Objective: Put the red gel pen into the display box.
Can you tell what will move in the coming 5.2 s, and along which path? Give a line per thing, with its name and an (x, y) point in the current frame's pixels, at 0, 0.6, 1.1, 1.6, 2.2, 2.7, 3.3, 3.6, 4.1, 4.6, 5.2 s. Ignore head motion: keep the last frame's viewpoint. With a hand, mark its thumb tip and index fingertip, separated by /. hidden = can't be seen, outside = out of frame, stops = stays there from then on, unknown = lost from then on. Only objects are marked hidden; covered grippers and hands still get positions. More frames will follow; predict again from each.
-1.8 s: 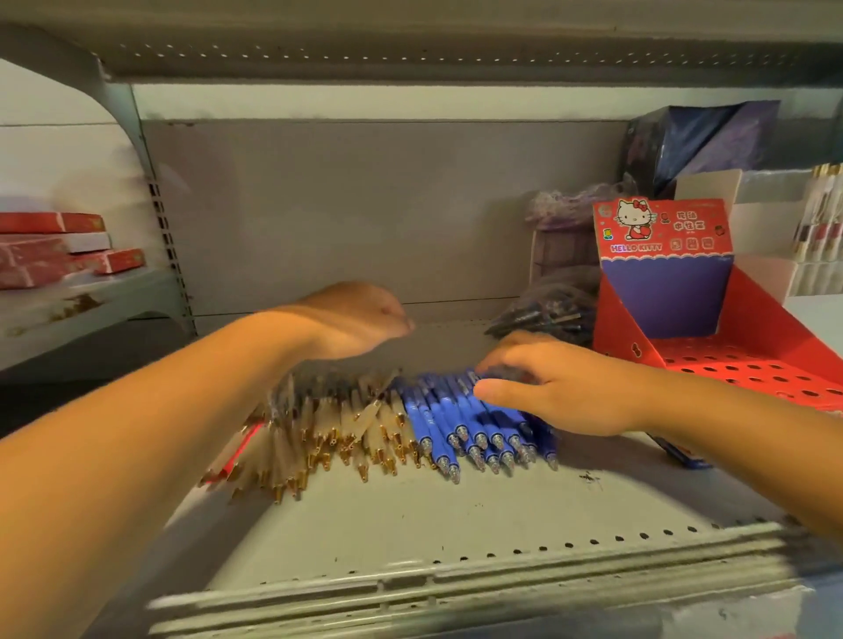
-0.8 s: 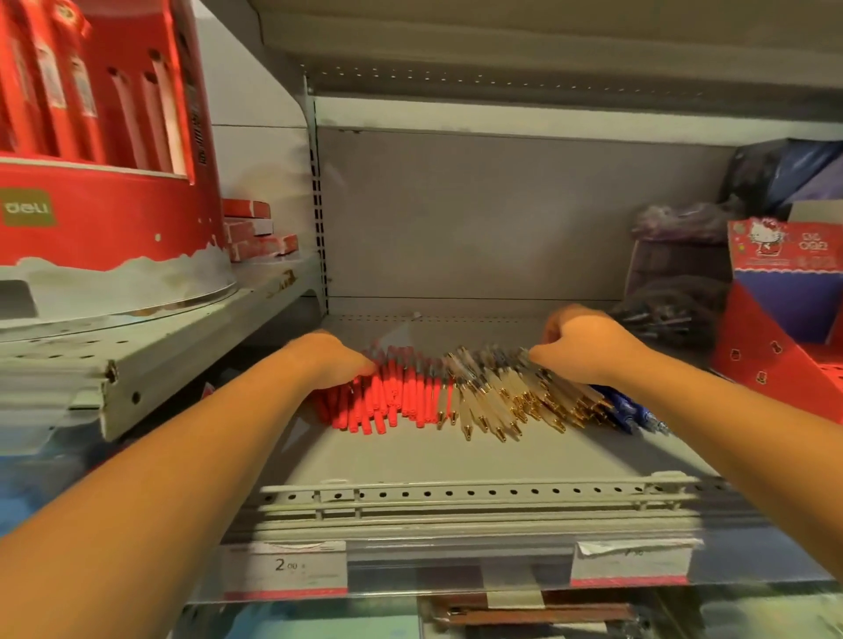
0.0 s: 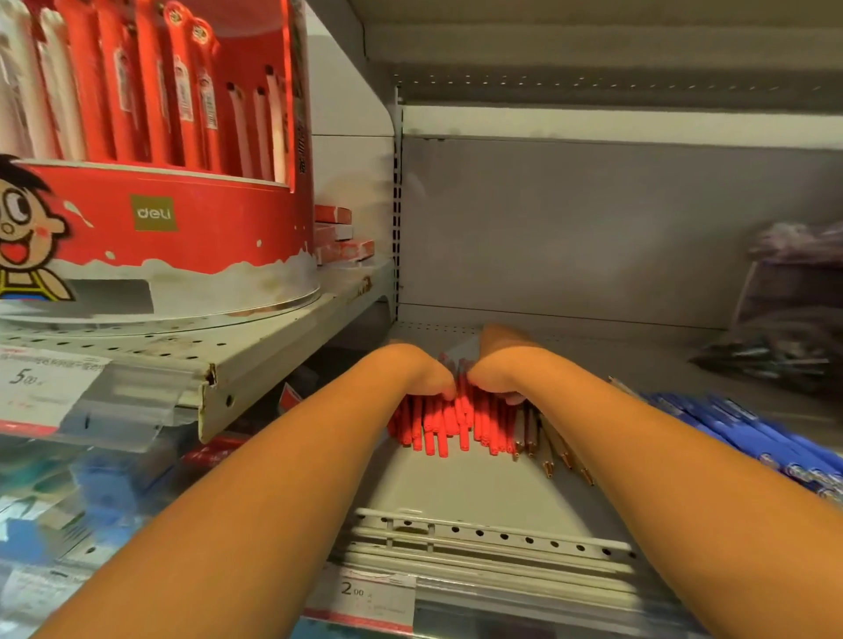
bunch of red gel pens: (414, 415) (407, 419) (412, 386) (465, 310) outside outside outside outside outside outside outside
red gel pen: hidden hidden hidden (552, 299) outside outside outside outside outside outside outside
left hand: (442, 393)/(421, 416) (427, 406)/(408, 439) (419, 402)/(410, 393) (485, 325)/(473, 308) outside outside outside outside outside outside outside
right hand: (462, 369)/(481, 373) (457, 389)/(466, 399) (462, 372)/(474, 380) (533, 319)/(529, 310) outside outside outside outside outside outside outside

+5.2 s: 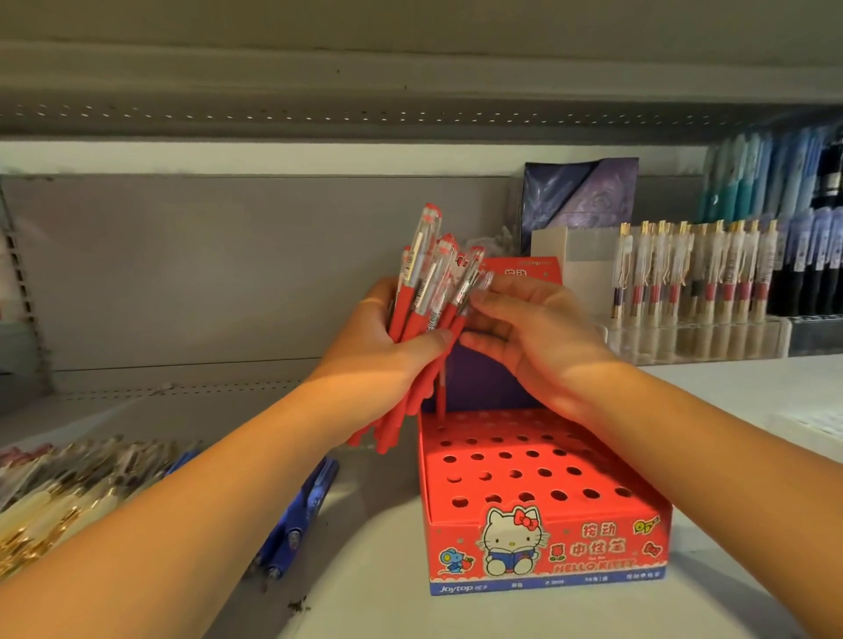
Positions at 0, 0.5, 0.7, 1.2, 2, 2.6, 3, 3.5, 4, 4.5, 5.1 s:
bunch of red gel pens: (414, 329) (397, 321) (402, 326) (400, 325) (394, 321) (404, 324) (408, 325) (411, 335) (399, 327) (403, 327) (411, 333)
red gel pen: (448, 336) (480, 352) (479, 352) (459, 375) stops
red gel pen: hidden hidden hidden hidden (493, 326) (488, 363) (483, 373) stops
red gel pen: hidden hidden hidden hidden hidden hidden hidden (443, 344) (507, 337) (503, 370) (505, 376)
left hand: (444, 328)/(435, 307) (433, 326)/(421, 304) (434, 330)/(424, 310) (433, 321)/(421, 306) (426, 314)/(414, 309) (441, 319)/(428, 313) (447, 326)/(439, 336) (453, 339)/(447, 357) (435, 331)/(426, 326) (442, 322)/(432, 319) (455, 331)/(457, 355)
right hand: (468, 301)/(458, 292) (491, 323)/(487, 278) (489, 324)/(484, 282) (471, 356)/(448, 333) (498, 274)/(512, 260) (472, 333)/(490, 307) (480, 324)/(477, 319) (467, 301)/(468, 295) (520, 278)/(510, 256) (516, 329)/(492, 319) (480, 288)/(483, 266)

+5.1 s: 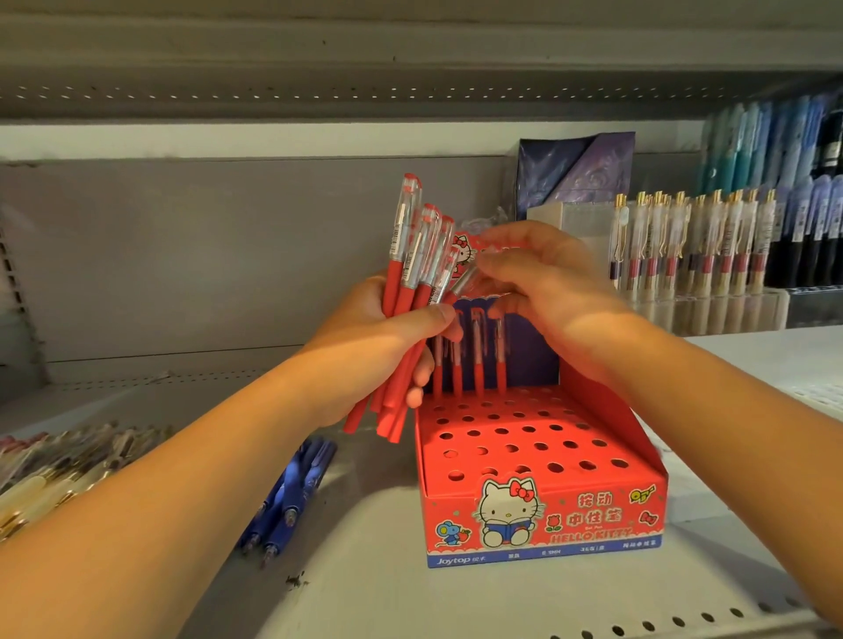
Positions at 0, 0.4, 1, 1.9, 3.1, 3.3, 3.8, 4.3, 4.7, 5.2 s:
red gel pen: (445, 303) (468, 291) (520, 332) (526, 349) (526, 363) stops
red gel pen: hidden hidden hidden hidden (540, 332) (540, 333) (547, 348) (543, 378) stops
left hand: (450, 307)/(452, 330) (451, 301)/(459, 329) (445, 314)/(432, 327) (458, 316)/(440, 326) (431, 302)/(423, 321) (432, 303)/(425, 317) (434, 302)/(427, 317) (446, 300)/(436, 323) (452, 300)/(449, 326) (435, 290)/(440, 304)
right hand: (474, 263)/(477, 241) (497, 252)/(505, 235) (516, 277)/(493, 259) (545, 319)/(526, 297) (534, 262)/(509, 249) (531, 266)/(509, 256) (554, 297)/(545, 275) (536, 278)/(518, 277) (451, 281)/(449, 278) (461, 291)/(457, 273)

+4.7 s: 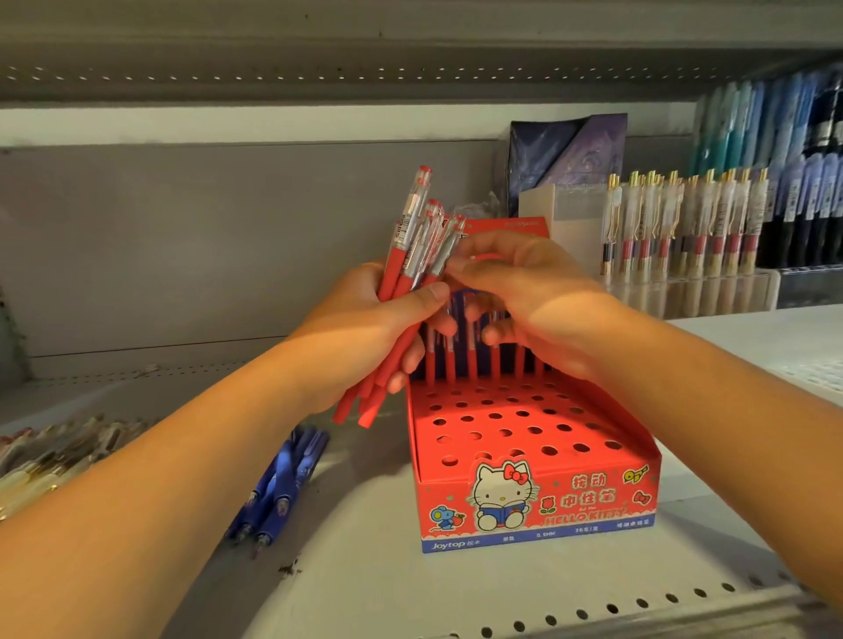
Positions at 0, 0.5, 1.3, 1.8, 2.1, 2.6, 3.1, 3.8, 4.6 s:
bunch of red gel pens: (399, 298) (383, 289) (365, 306) (377, 322) (380, 321) (375, 313) (397, 293) (383, 291) (386, 296)
red gel pen: (415, 320) (414, 334) (464, 314) (458, 324) (438, 341) (431, 348) stops
red gel pen: hidden hidden hidden hidden hidden hidden (430, 301) (471, 315) (456, 349)
left hand: (444, 283)/(441, 310) (427, 274)/(432, 288) (389, 307)/(391, 306) (407, 327)/(394, 338) (398, 333)/(391, 333) (411, 308)/(405, 316) (448, 283)/(441, 291) (426, 279)/(420, 289) (432, 283)/(435, 275)
right hand: (442, 264)/(441, 261) (453, 275)/(449, 256) (506, 250)/(498, 235) (493, 263)/(481, 249) (462, 294)/(438, 282) (446, 307)/(422, 289) (448, 247)/(452, 253) (456, 267)/(478, 233) (442, 275)/(441, 246)

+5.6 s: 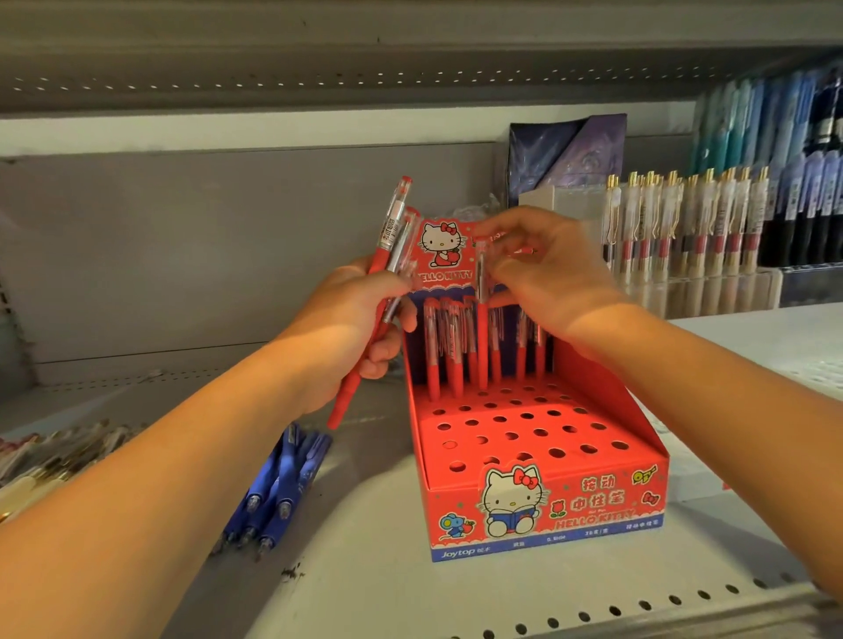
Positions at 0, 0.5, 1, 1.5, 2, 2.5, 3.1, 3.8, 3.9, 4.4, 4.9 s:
bunch of red gel pens: (375, 300) (379, 298) (387, 293) (392, 294) (382, 276) (391, 291) (402, 298) (418, 309) (413, 307) (401, 301) (407, 301)
red gel pen: (482, 316) (482, 333) (478, 345) stops
red gel pen: hidden hidden hidden (404, 331) (477, 280) (505, 317) (506, 343) stops
red gel pen: hidden hidden hidden hidden hidden hidden hidden (441, 317) (457, 309) (525, 311) (530, 321)
left hand: (407, 283)/(415, 283) (411, 278)/(418, 271) (423, 263)/(433, 266) (441, 275)/(449, 277) (414, 258)/(428, 275) (418, 271)/(436, 296) (431, 282)/(446, 293) (460, 303)/(475, 310) (455, 293)/(467, 310) (437, 265)/(451, 303) (438, 290)/(447, 305)
right hand: (488, 257)/(469, 239) (481, 278)/(467, 262) (479, 285)/(462, 295) (438, 281)/(434, 260) (495, 204)/(504, 192) (499, 251)/(499, 236) (501, 273)/(507, 281) (468, 239)/(468, 231) (480, 229)/(474, 221) (503, 246)/(497, 233) (521, 237)/(513, 238)

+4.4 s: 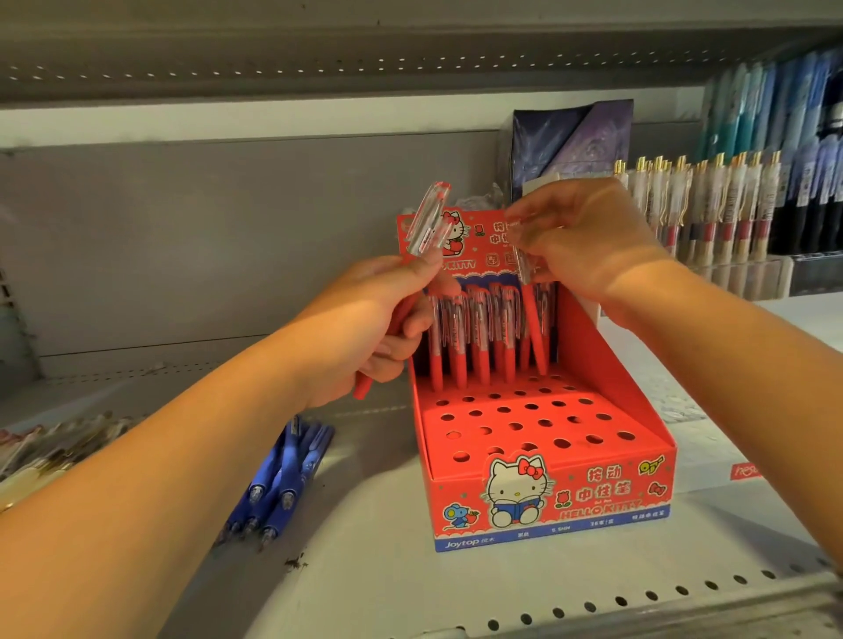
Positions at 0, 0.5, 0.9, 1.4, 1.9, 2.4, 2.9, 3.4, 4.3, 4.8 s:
bunch of red gel pens: (403, 290) (409, 291) (400, 294) (425, 295) hidden hidden hidden hidden hidden hidden
red gel pen: (529, 300) (534, 311) (529, 336) stops
red gel pen: hidden hidden hidden (430, 317) (512, 288) (549, 304) (553, 321) (555, 331) (559, 344) (559, 344)
red gel pen: hidden hidden hidden hidden (402, 275) (419, 272) (425, 275) (433, 284) (460, 297) (455, 316)
left hand: (439, 253)/(454, 292) (441, 279)/(450, 294) (432, 278)/(442, 294) (449, 286)/(468, 294) (419, 278)/(442, 273) (419, 263)/(444, 265) (434, 265)/(440, 259) (445, 280)/(448, 272) (408, 273)/(415, 264) (411, 351)/(426, 331)
right hand: (507, 234)/(501, 220) (526, 226)/(517, 226) (524, 288)/(520, 291) (453, 249)/(463, 232) (518, 217)/(504, 198) (533, 234)/(524, 230) (547, 244)/(535, 238) (566, 285)/(568, 278) (461, 240)/(479, 228) (453, 262)/(464, 237)

